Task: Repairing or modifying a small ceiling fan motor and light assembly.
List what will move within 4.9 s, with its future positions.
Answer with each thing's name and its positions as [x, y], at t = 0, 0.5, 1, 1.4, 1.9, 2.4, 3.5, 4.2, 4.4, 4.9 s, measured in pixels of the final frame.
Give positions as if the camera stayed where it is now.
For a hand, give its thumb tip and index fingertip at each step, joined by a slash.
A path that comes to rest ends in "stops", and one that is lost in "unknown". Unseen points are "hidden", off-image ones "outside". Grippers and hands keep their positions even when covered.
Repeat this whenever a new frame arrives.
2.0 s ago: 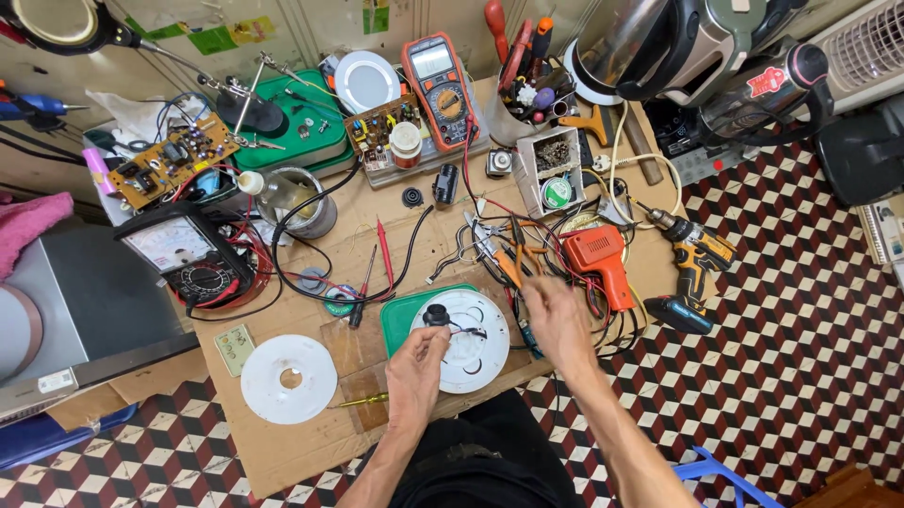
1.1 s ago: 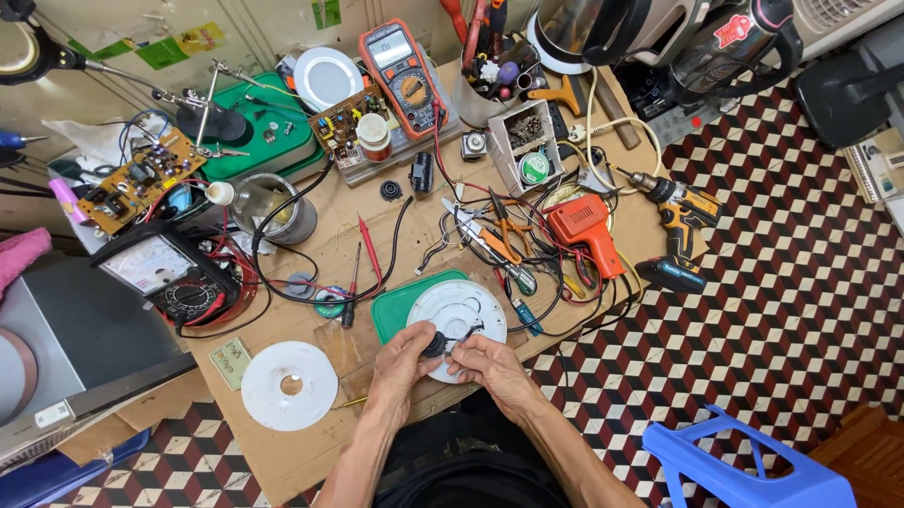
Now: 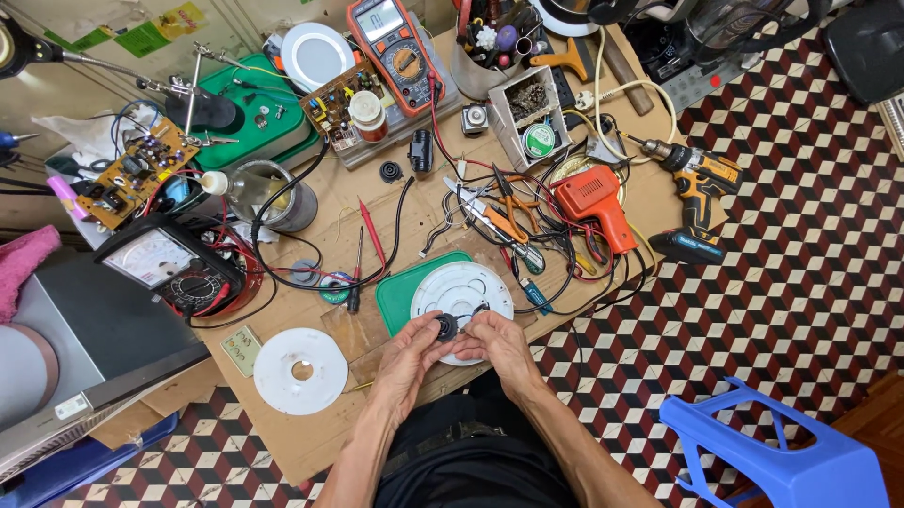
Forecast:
black round connector with short wires: [446, 326] [444, 324] [445, 323] [444, 322] [444, 320] [448, 321] [447, 322] [443, 314] [441, 308] [440, 307]
left hand: [434, 324]/[442, 314] [435, 324]/[440, 313] [436, 324]/[437, 312] [435, 325]/[434, 314] [436, 322]/[438, 303] [441, 321]/[444, 304] [438, 321]/[440, 305] [433, 310]/[441, 299] stops
right hand: [471, 323]/[466, 331] [471, 320]/[462, 329] [470, 320]/[461, 326] [469, 320]/[462, 328] [468, 319]/[462, 329] [467, 320]/[460, 331] [469, 319]/[463, 329] [461, 326]/[461, 313] [463, 315]/[460, 314] [461, 312]/[460, 321]

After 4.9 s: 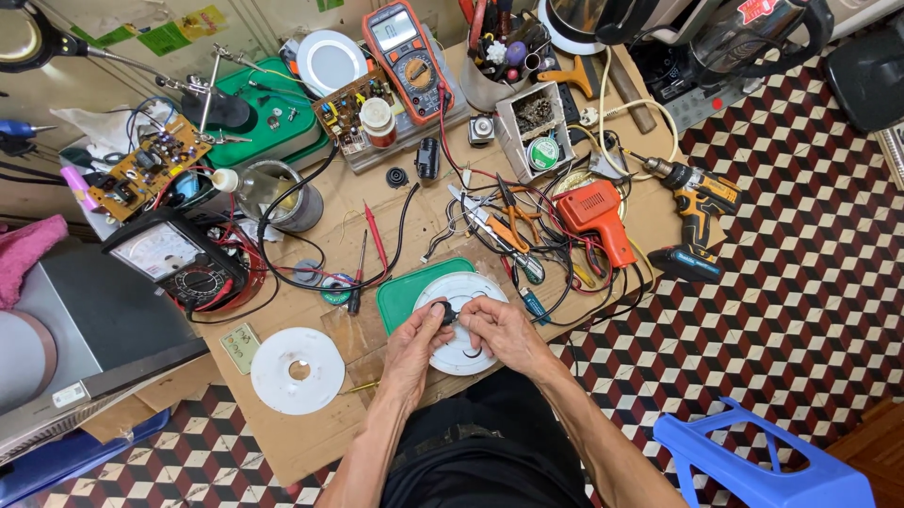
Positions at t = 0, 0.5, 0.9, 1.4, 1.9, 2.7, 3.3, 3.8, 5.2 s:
black round connector with short wires: [444, 312] [446, 314] [442, 316] [461, 328] [428, 310] [429, 307] [430, 309] [427, 309] [446, 353]
white round plastic base housing: [460, 322] [460, 322] [460, 322] [478, 313] [449, 299] [445, 297] [446, 298] [447, 298] [436, 296]
black power cord: [564, 323] [564, 323] [564, 323] [564, 323] [564, 323] [528, 319] [525, 317] [524, 317] [552, 323]
left hand: [438, 310]/[447, 303] [441, 310]/[449, 307] [444, 318]/[442, 299] [462, 339]/[454, 314] [435, 323]/[425, 296] [436, 320]/[428, 293] [440, 318]/[434, 291] [439, 316]/[433, 293] [459, 356]/[445, 322]
right hand: [464, 317]/[463, 327] [465, 319]/[463, 327] [497, 317]/[492, 312] [508, 341]/[509, 337] [476, 328]/[486, 336] [503, 321]/[502, 329] [499, 317]/[496, 322] [500, 317]/[496, 322] [460, 308]/[461, 304]

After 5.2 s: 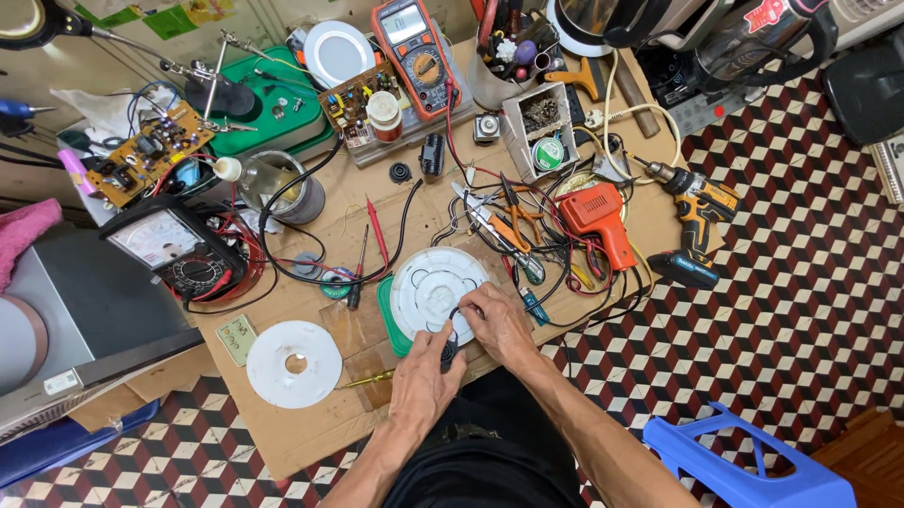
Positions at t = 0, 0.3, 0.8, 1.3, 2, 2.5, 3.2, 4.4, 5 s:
black round connector with short wires: [448, 354] [450, 356] [438, 359] [427, 356] hidden hidden hidden hidden hidden
white round plastic base housing: [441, 296] [440, 297] [435, 304] [432, 311] [434, 311] [441, 309] [439, 309] [437, 307] [441, 315]
black power cord: [555, 325] [555, 325] [555, 325] [555, 325] [555, 325] [503, 326] [497, 332] [497, 322] [554, 325]
left hand: [461, 357]/[448, 323] [461, 359]/[451, 329] [447, 366]/[446, 335] [435, 366]/[431, 325] [459, 345]/[452, 317] [461, 335]/[460, 312] [456, 322]/[454, 314] [447, 315]/[447, 309] [455, 318]/[451, 315]
right hand: [463, 309]/[464, 305] [461, 311]/[462, 308] [453, 317]/[456, 313] [452, 322]/[455, 315] [459, 320]/[463, 316] [511, 335]/[513, 330] [493, 339]/[490, 342] [498, 327]/[495, 327] [493, 319]/[491, 307]

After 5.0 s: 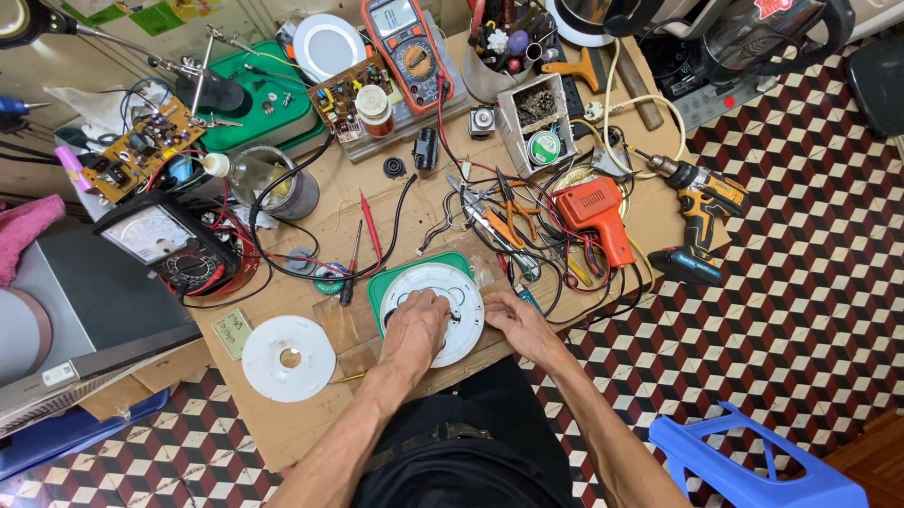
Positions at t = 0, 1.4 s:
right hand: [486, 317]/[485, 304] [449, 319]/[481, 286]

